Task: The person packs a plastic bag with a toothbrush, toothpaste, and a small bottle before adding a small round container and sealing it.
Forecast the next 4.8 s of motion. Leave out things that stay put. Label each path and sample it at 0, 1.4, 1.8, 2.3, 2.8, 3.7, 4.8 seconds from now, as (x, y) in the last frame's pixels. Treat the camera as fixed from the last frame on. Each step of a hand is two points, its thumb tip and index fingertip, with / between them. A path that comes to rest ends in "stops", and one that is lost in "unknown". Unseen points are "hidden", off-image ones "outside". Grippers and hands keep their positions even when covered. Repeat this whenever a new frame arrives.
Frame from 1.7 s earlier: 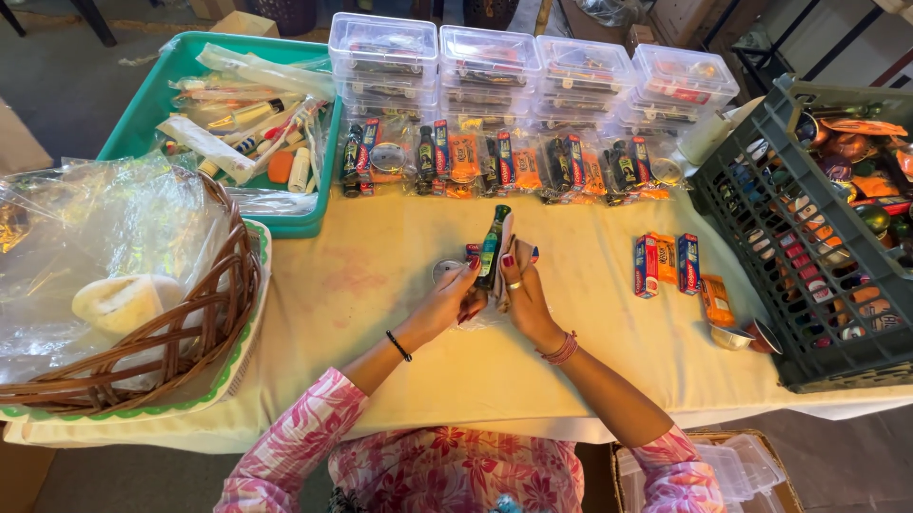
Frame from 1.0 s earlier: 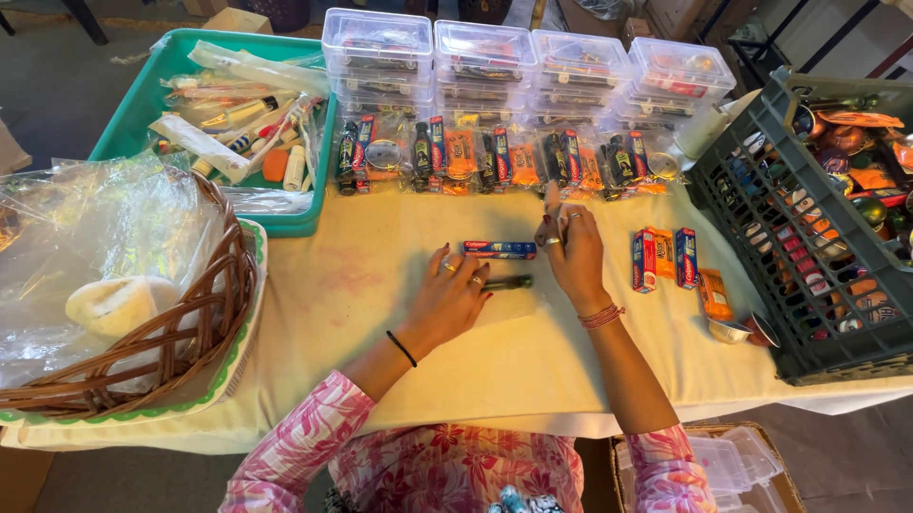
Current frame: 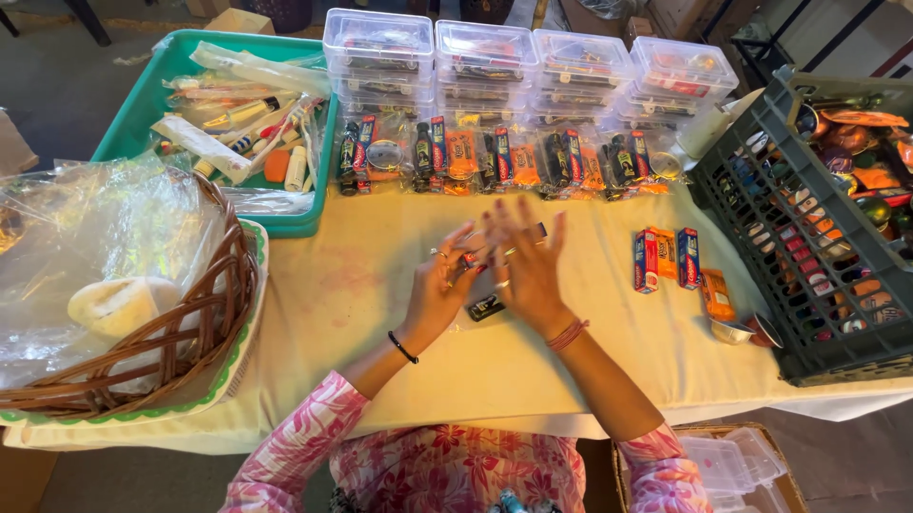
red and blue toothpaste box: (496, 248) (489, 234) (482, 235) (474, 243) (460, 227) (480, 234) (489, 255)
small brown cloth: (495, 252) (478, 247) (492, 236) (509, 222) (453, 248) hidden (476, 266)
left hand: (475, 270)/(465, 222) (468, 268)/(468, 234) (465, 262)/(465, 232) (453, 249)/(466, 241) (441, 245)/(463, 269) (470, 266)/(469, 271) (454, 254)/(462, 287)
right hand: (497, 249)/(487, 214) (487, 270)/(468, 248) (490, 272)/(469, 246) (525, 239)/(519, 211) (482, 282)/(461, 248) (482, 278)/(481, 240) (474, 289)/(472, 248)

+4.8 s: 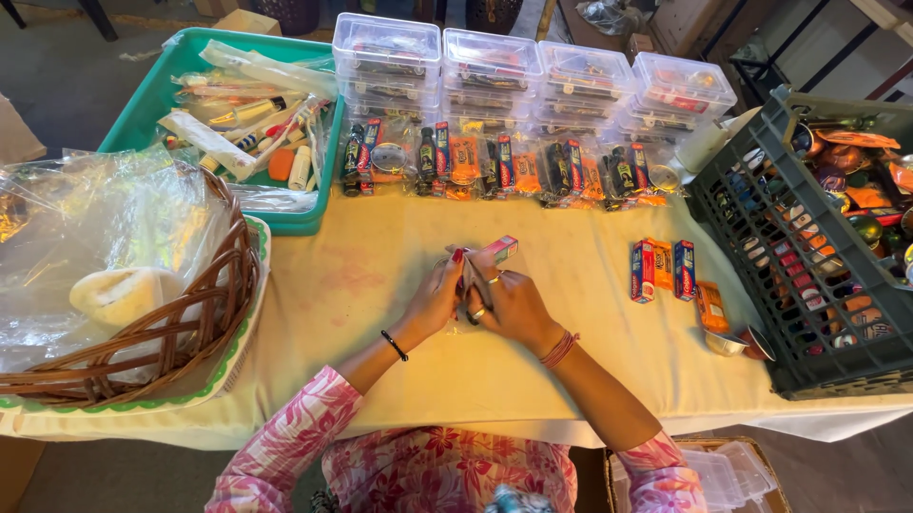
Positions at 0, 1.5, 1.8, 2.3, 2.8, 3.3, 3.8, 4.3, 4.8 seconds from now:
red and blue toothpaste box: (492, 255) (451, 221) (475, 229) (488, 258) (504, 246) (508, 276) stops
small brown cloth: (478, 266) (461, 262) (475, 265) (495, 239) (544, 214) (556, 215) (609, 208) (613, 250) (613, 250)
bunch of toothpaste boxes and orange packets: (672, 271) (672, 271) (672, 271) (672, 271) (672, 271) (672, 271) (672, 271) (672, 272) (695, 272)
left hand: (456, 254)/(463, 288) (450, 244)/(462, 243) (463, 255)/(476, 255) (467, 261)/(476, 278) (474, 262)/(481, 251) (488, 296)/(491, 278) (501, 323)/(503, 277) stops
right hand: (475, 290)/(475, 248) (476, 284)/(476, 239) (483, 281)/(484, 246) (506, 260)/(507, 227) (550, 232)/(558, 202) (554, 228)/(565, 200) (605, 216)/(617, 196) (642, 262)/(665, 250) (670, 267)/(702, 256)

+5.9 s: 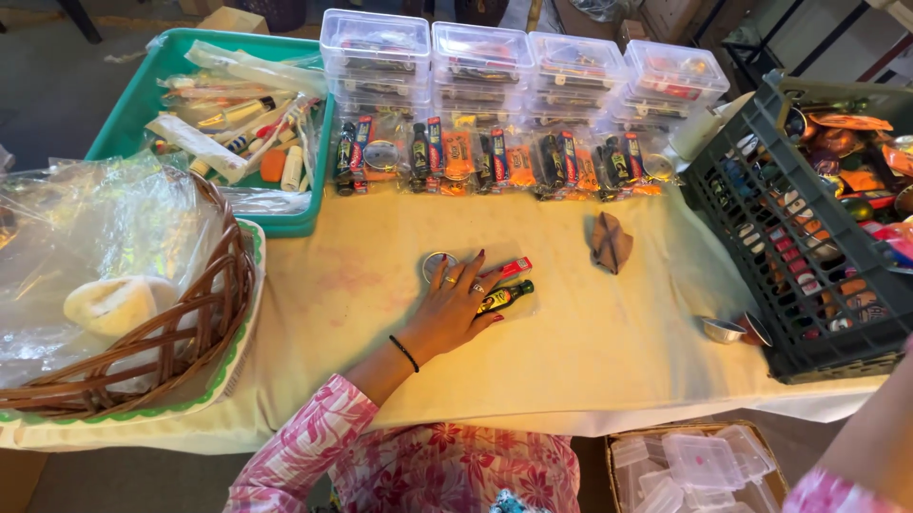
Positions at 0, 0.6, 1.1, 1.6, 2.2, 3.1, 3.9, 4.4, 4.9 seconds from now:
small dark bottle with green cap: (502, 298) (502, 298) (502, 298) (502, 298) (515, 240) (523, 231) (553, 249) (551, 254) (563, 210)
red and blue toothpaste box: (508, 269) (508, 269) (508, 269) (508, 269) (522, 230) (558, 233) (547, 231) stops
small round foil-lidded container: (437, 266) (437, 266) (437, 266) (437, 266) (395, 244) stops
small clear plastic bag: (506, 302) (506, 302) (506, 302) (506, 302) (506, 302) (502, 288) (490, 271) (503, 277) (477, 287)
pair of small foil-lidded cups: (736, 329) (707, 291) (716, 285) (838, 217) hidden hidden hidden hidden hidden
left hand: (499, 317)/(496, 269) (497, 316)/(496, 268) (495, 313)/(495, 266) (488, 311)/(493, 272) (449, 275)/(436, 241) (491, 304)/(485, 267) (478, 277)/(463, 250) (485, 284)/(493, 277) (470, 263)/(463, 261)

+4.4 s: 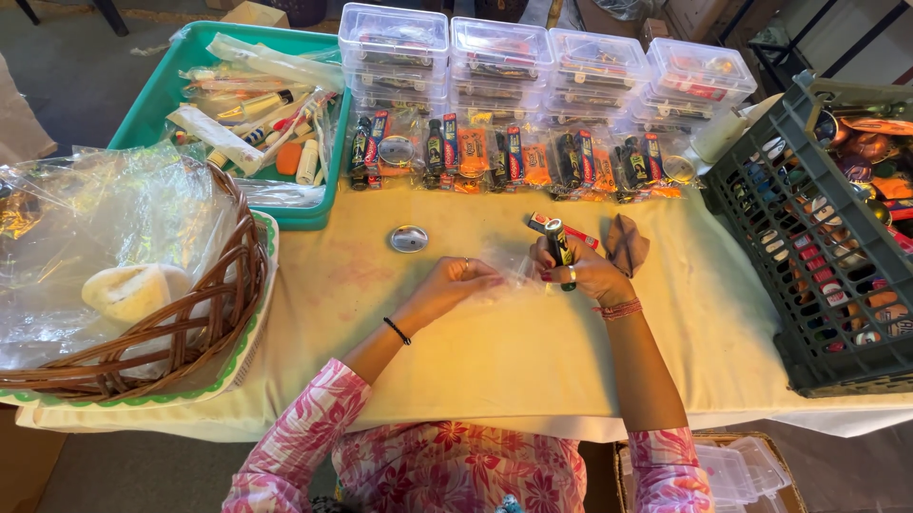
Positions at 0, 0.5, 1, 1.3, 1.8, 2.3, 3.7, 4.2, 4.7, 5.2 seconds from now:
small dark bottle with green cap: (561, 254) (574, 211) (543, 234) (517, 245) (477, 244) (463, 295) (473, 263) (478, 262) (479, 265) (486, 270)
red and blue toothpaste box: (568, 232) (568, 232) (568, 232) (568, 232) (568, 232) (568, 232) (595, 202) (549, 199) (548, 230) (536, 243)
small clear plastic bag: (511, 275) (485, 285) (482, 285) (481, 298) (478, 293) (484, 294) (508, 274) (511, 276) (514, 280) (520, 290)
left hand: (493, 283)/(502, 276) (479, 261)/(472, 260) (474, 259)/(468, 255) (477, 261)/(485, 251) (478, 257)/(490, 257) (464, 245)/(475, 243) (490, 281)/(488, 269) (492, 284)/(489, 272) (492, 284)/(491, 272) (494, 291)/(500, 282)
right hand: (548, 280)/(557, 264) (565, 229)/(570, 198) (558, 235)/(556, 213) (540, 229)/(546, 206) (507, 230)/(506, 204) (485, 254)/(480, 251) (603, 186)/(580, 197) (555, 212)/(562, 190) (578, 218)/(569, 214) (544, 215)/(548, 212)

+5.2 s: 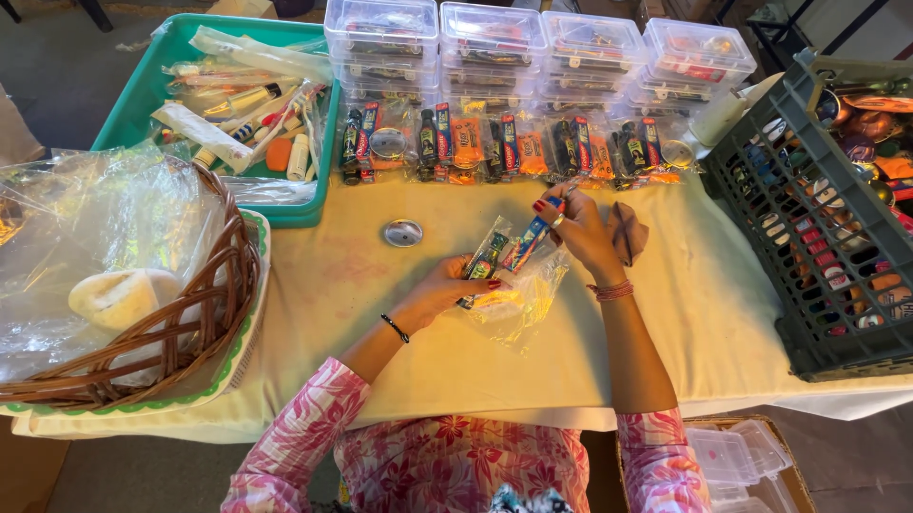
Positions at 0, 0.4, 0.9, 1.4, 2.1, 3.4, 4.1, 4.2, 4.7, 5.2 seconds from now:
small dark bottle with green cap: (484, 264) (480, 261) (474, 253) (463, 277) (467, 247) (466, 267) (463, 267) stops
red and blue toothpaste box: (531, 238) (521, 244) (493, 259) (481, 283) (485, 262) (486, 271) (481, 276) stops
small round foil-lidded container: (402, 232) (402, 232) (402, 232) (402, 232) (402, 232) (527, 193) (531, 228) (519, 240) (511, 259) (507, 273)
small clear plastic bag: (516, 285) (511, 279) (503, 271) (495, 285) (483, 256) (500, 266) (495, 271) stops
left hand: (493, 284)/(498, 275) (491, 275)/(501, 272) (486, 266)/(493, 260) (483, 267)/(487, 256) (492, 266)/(482, 261) (494, 267)/(499, 257) (493, 266)/(497, 261) (492, 268)/(497, 262) (484, 261)/(487, 255) (481, 260)/(488, 254)
right hand: (541, 206)/(545, 203) (545, 207)/(536, 210) (520, 212)/(524, 222) (512, 246)/(496, 238) (470, 207)/(462, 187) (528, 197)/(523, 171) (540, 222)/(538, 203) (533, 229)/(528, 215) (524, 246)/(518, 240) (517, 247)/(515, 247)

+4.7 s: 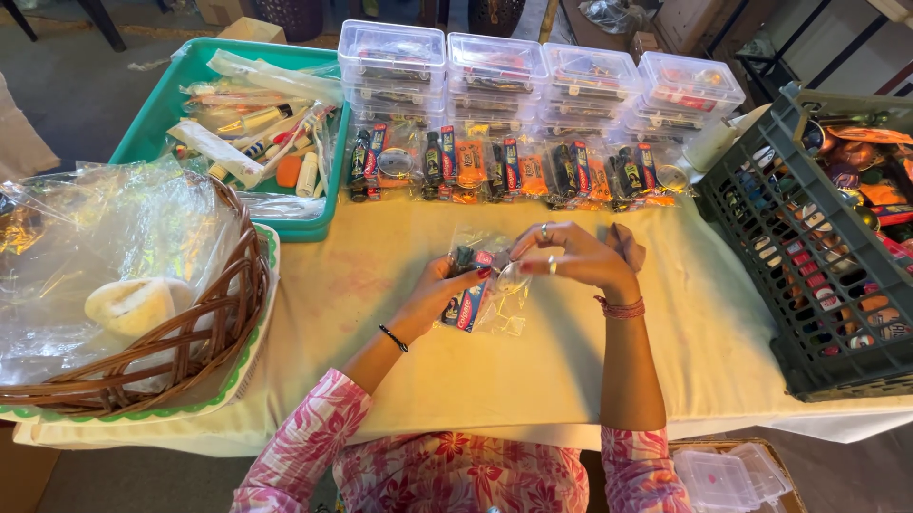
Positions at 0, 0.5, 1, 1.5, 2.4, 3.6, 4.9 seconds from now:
small dark bottle with green cap: (456, 284) (457, 286) (458, 291) (458, 276) (445, 261) (446, 261) (512, 158)
red and blue toothpaste box: (474, 292) (474, 291) (476, 294) (479, 270) (465, 260) (465, 261) (528, 156)
small round foil-lidded container: (509, 274) (505, 287) (505, 301) (495, 279) (484, 273) (485, 276) (549, 169)
small clear plastic bag: (486, 286) (487, 285) (486, 290) (479, 266) (471, 255) (471, 258) (537, 160)
left hand: (483, 275)/(486, 269) (480, 274)/(486, 268) (478, 270)/(485, 266) (465, 254)/(473, 240) (438, 231)/(451, 224) (434, 232)/(441, 214) (471, 242)/(475, 241)
right hand: (522, 261)/(516, 255) (515, 262)/(513, 262) (514, 265)/(509, 268) (498, 266)/(505, 213) (511, 235)/(502, 230) (507, 240)/(504, 227) (546, 129)/(547, 123)

